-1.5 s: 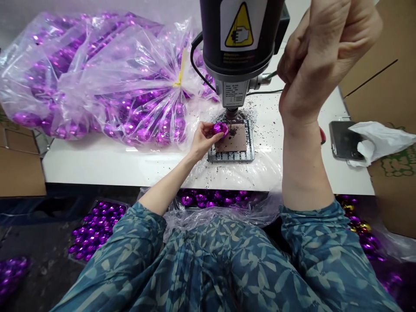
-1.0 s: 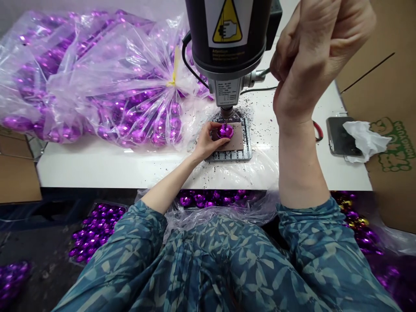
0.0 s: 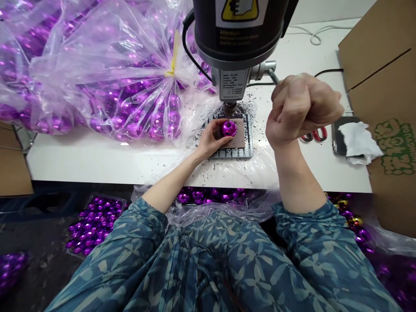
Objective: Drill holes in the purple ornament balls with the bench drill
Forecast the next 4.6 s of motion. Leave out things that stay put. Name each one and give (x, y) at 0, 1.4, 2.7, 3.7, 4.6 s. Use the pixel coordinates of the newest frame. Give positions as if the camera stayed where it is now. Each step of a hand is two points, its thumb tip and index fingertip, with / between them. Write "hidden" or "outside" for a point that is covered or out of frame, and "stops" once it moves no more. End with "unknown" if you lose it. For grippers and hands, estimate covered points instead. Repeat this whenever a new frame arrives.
purple ornament ball: hidden hidden (203, 127) (222, 125) (229, 129)
metal drill feed lever: (274, 77) (276, 61) (277, 62) (281, 64) (276, 72)
left hand: (235, 138)/(227, 122) (196, 131)/(201, 129) (199, 116)/(209, 120) (225, 133)/(220, 120) (233, 139)/(228, 121)
right hand: (298, 77)/(289, 111) outside/(313, 26) unknown

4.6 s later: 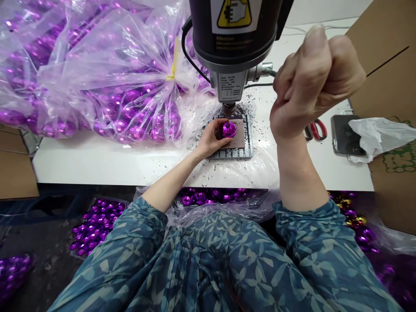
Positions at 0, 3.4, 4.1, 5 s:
purple ornament ball: hidden (222, 123) (229, 129) (229, 129)
metal drill feed lever: (272, 74) hidden (276, 59) (270, 77)
left hand: (233, 140)/(228, 122) (221, 125)/(217, 116) (233, 138)/(225, 123) (232, 139)/(227, 122)

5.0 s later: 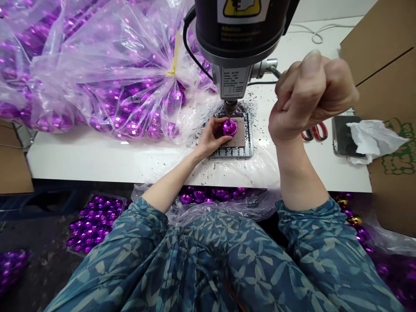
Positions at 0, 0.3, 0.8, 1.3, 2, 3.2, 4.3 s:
purple ornament ball: hidden hidden hidden hidden (189, 90) (225, 124) (229, 128)
metal drill feed lever: (276, 73) (274, 76) (279, 59) (280, 57) (280, 56) (284, 59) (275, 72)
left hand: (233, 138)/(227, 120) (232, 140)/(227, 121) (230, 138)/(220, 124) (222, 192)/(230, 192) (196, 93)/(192, 80) (228, 128)/(222, 118) (233, 137)/(228, 122)
right hand: (306, 62)/(299, 100) (293, 84)/(290, 114) outside/(336, 27) unknown

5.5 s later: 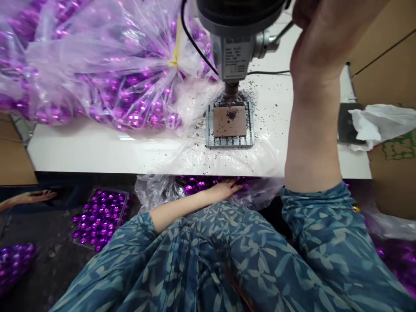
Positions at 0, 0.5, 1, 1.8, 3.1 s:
purple ornament ball: hidden hidden hidden (208, 115) (222, 113)
metal drill feed lever: hidden hidden (289, 22) (289, 26) (287, 32)
left hand: (234, 195)/(242, 188) (189, 119)/(200, 113) (180, 118)/(183, 116) (211, 109)/(208, 104) (223, 115)/(220, 106)

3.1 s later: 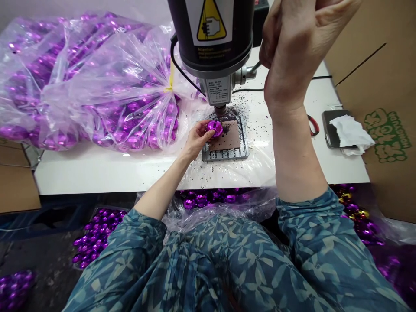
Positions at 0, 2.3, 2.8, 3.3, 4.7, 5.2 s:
purple ornament ball: (215, 128) (216, 138) hidden hidden hidden hidden
left hand: (215, 130)/(212, 122) (224, 146)/(214, 133) (222, 208)/(229, 200) (192, 109)/(192, 108) (219, 132)/(211, 123) (229, 139)/(220, 125)

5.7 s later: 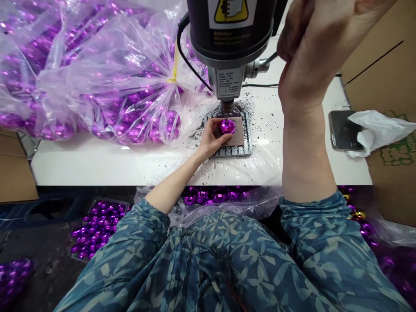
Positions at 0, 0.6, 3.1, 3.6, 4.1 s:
metal drill feed lever: (272, 57) (267, 72) hidden hidden hidden
open clear plastic bag of purple balls: (216, 204) (216, 204) (212, 224) (213, 206) (225, 229)
left hand: (236, 134)/(224, 122) (235, 135)/(224, 122) (227, 233)/(224, 234) (196, 225)/(198, 201) (195, 221)/(191, 223)
right hand: outside/(323, 7) (296, 62)/(286, 98) unknown

